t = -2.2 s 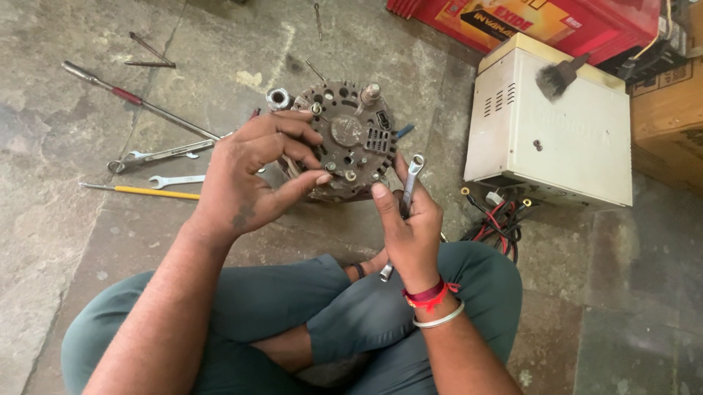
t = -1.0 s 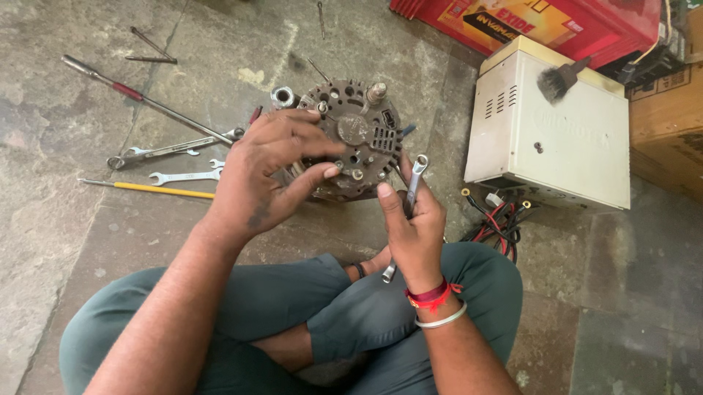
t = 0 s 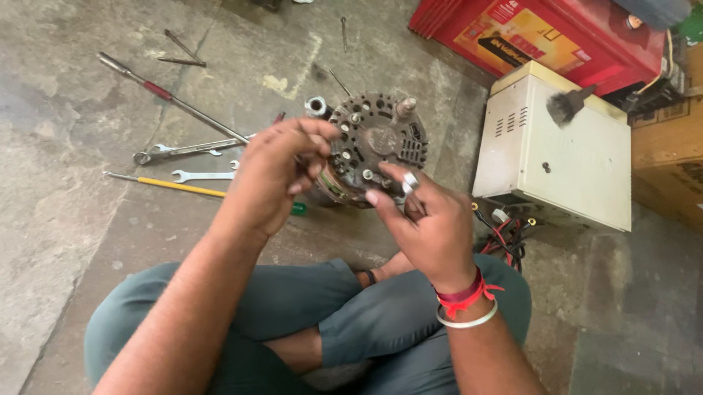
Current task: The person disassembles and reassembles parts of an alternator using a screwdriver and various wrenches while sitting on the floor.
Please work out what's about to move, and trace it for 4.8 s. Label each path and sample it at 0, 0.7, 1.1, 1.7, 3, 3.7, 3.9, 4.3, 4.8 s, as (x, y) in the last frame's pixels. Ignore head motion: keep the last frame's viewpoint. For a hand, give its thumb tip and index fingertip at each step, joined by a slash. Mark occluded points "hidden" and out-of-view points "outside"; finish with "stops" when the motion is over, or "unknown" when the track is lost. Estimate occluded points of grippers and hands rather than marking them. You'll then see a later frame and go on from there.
double-ended ring spanner: (410, 197) (479, 186) (474, 184) (513, 176) (508, 231) (630, 245) (615, 238) (604, 218) (586, 195)
small metal nut: (368, 174) (362, 173) (359, 172) (377, 204) hidden hidden hidden (540, 146) (540, 146)
left hand: (313, 139)/(332, 133) (355, 183)/(360, 163) (359, 180)/(358, 164) (371, 210)/(371, 189) (500, 206)/(502, 193) (521, 145)/(560, 131) (521, 148)/(562, 129) (478, 210)/(477, 194) (373, 198)/(382, 160)
right hand: (377, 198)/(389, 166) (434, 164)/(436, 153) (433, 166)/(431, 155) (471, 151)/(475, 139) (490, 185)/(501, 172) (619, 183)/(621, 177) (609, 185)/(615, 177) (602, 182)/(590, 173) (560, 169)/(548, 163)

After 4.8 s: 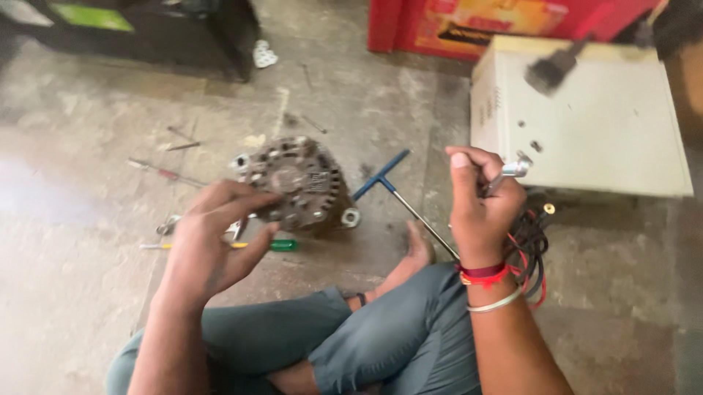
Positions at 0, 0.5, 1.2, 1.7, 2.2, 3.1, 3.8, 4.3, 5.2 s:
alternator: (294, 184) (294, 184) (294, 184) (294, 184) (301, 186) (302, 200) (307, 189) (307, 182) (297, 183)
double-ended ring spanner: (500, 178) (477, 181) (391, 271) (426, 227) (400, 221) hidden (372, 292) (365, 262) (316, 279)
left hand: (271, 227)/(269, 195) (263, 228)/(261, 209) (299, 288)/(291, 264) (263, 228)/(248, 223) (290, 241)/(231, 157) (288, 227)/(275, 220) (300, 232)/(277, 207) (293, 229)/(275, 206) (300, 235)/(206, 173)
right hand: (461, 158)/(453, 154) (443, 155)/(439, 153) (337, 271)/(338, 249) (382, 228)/(379, 219) (362, 235)/(361, 225) (392, 308)/(386, 293) (379, 308)/(378, 291) (361, 262)/(361, 268) (322, 253)/(311, 270)

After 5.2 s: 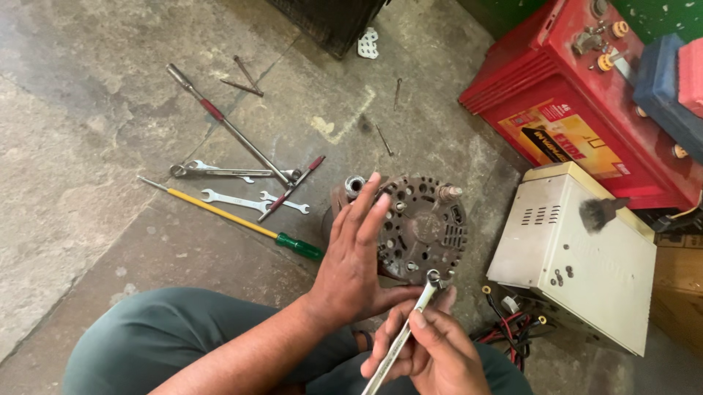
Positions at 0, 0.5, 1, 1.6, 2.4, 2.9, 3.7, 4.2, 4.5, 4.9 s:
alternator: (417, 228) (424, 230) (430, 229) (426, 231) (431, 234) (435, 239) (433, 236) (433, 234) (436, 231) (439, 226)
double-ended ring spanner: (402, 336) (408, 337) (400, 334) (412, 324) (485, 275) (465, 202) (491, 295) (541, 297) (520, 295) (515, 294)
left hand: (423, 294)/(385, 198) (427, 290)/(383, 190) (452, 288)/(422, 202) (406, 293)/(436, 228) (405, 298)/(429, 262) (424, 309)/(400, 155) (424, 294)/(451, 242) (419, 287)/(431, 264) (424, 278)/(430, 263) (418, 271)/(430, 258)
right hand: (420, 312)/(394, 322) (426, 314)/(399, 332) (410, 318)/(383, 331) (413, 325)/(387, 346) (521, 291)/(510, 278) (482, 139)/(479, 110) (481, 323)/(507, 315) (489, 281)/(499, 277) (499, 261)/(496, 263) (489, 265)/(483, 266)

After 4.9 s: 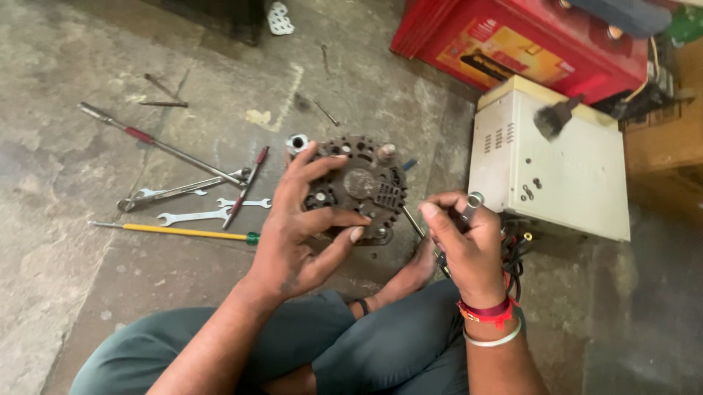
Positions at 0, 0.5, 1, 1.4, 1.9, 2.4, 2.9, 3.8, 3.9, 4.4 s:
double-ended ring spanner: (459, 228) (426, 234) (402, 242) (391, 251) (373, 265) (382, 254) (378, 242) (418, 206) (423, 216) (409, 316)
left hand: (352, 238)/(358, 222) (363, 243)/(352, 216) (360, 235)/(354, 219) (361, 236)/(354, 220) (361, 235)/(354, 219) (362, 233)/(351, 218) (357, 224)/(351, 210) (369, 255)/(338, 167) (369, 252)/(333, 167) (376, 244)/(332, 168)
right hand: (428, 209)/(425, 211) (397, 229)/(396, 221) (374, 242)/(375, 217) (357, 236)/(365, 223) (357, 237)/(361, 218) (359, 236)/(361, 216) (353, 239)/(363, 217) (391, 225)/(407, 216) (396, 226)/(409, 223) (399, 259)/(377, 273)

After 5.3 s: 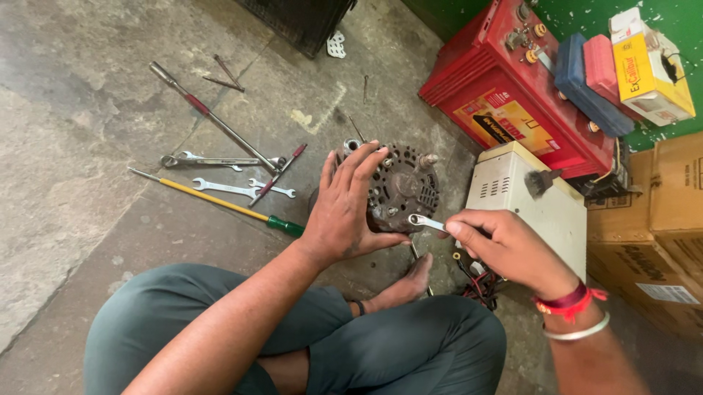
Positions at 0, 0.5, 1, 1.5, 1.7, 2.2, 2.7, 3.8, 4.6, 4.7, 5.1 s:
alternator: (398, 189) (396, 186) (398, 187) (397, 183) (398, 183) (398, 185) (394, 185) (376, 187) stops
double-ended ring spanner: (461, 232) (451, 204) (455, 213) (453, 263) (444, 278) (407, 296) (474, 287) (347, 295) (321, 295) (322, 295) (325, 300)
small open-end wrench: (272, 188) (272, 188) (272, 188) (272, 188) (272, 188) (272, 188) (272, 188) (272, 188) (272, 188) (272, 188) (239, 206)
left hand: (405, 245)/(381, 150) (407, 238)/(380, 143) (409, 240)/(379, 142) (407, 237)/(374, 140) (406, 235)/(378, 143) (406, 233)/(381, 146) (390, 240)/(388, 136) (334, 174)/(330, 163) (231, 177)/(230, 175) (231, 180)/(230, 178) (240, 186)/(231, 182)
right hand: (452, 228)/(447, 239) (439, 206)/(440, 205) (444, 216)/(446, 216) (440, 238)/(428, 260) (434, 240)/(419, 261) (415, 246)/(400, 260) (496, 262)/(467, 261) (352, 271)/(342, 270) (319, 320)/(319, 295) (318, 323)/(318, 296) (313, 325)/(314, 296)

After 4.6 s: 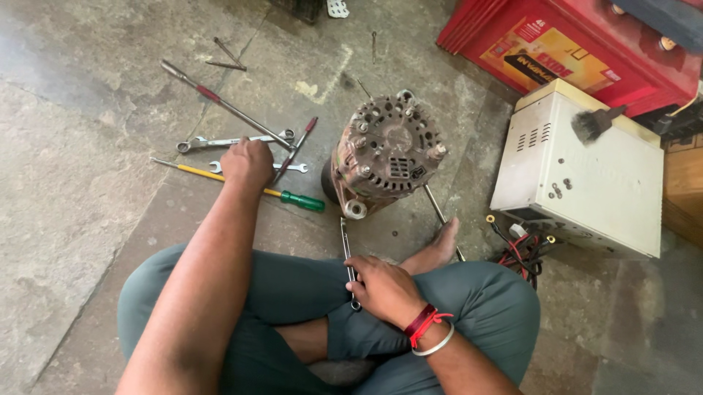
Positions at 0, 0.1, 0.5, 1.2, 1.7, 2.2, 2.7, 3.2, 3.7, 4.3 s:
alternator: (390, 148) (390, 148) (390, 148) (390, 148) (400, 147) (399, 138) (404, 140) (400, 141) (397, 138) (390, 139)
small open-end wrench: (290, 167) (290, 167) (264, 182) (361, 252) (372, 245) (370, 202) (359, 191) (427, 191) (458, 187) (422, 184)
left hand: (261, 158)/(261, 156) (261, 161)/(261, 160) (265, 165)/(257, 161) (329, 175)/(316, 117) (372, 197)/(366, 106) (382, 190)/(362, 92) (399, 190)/(382, 110) (385, 196)/(389, 111) (368, 180)/(360, 152) (361, 169)/(362, 143)
right hand: (350, 288)/(348, 264) (348, 290)/(347, 265) (341, 291)/(341, 264) (352, 266)/(345, 259) (365, 252)/(353, 253) (366, 205)/(352, 208) (363, 184)/(341, 190) (438, 185)/(411, 186) (444, 182)/(453, 165) (404, 178)/(444, 142)

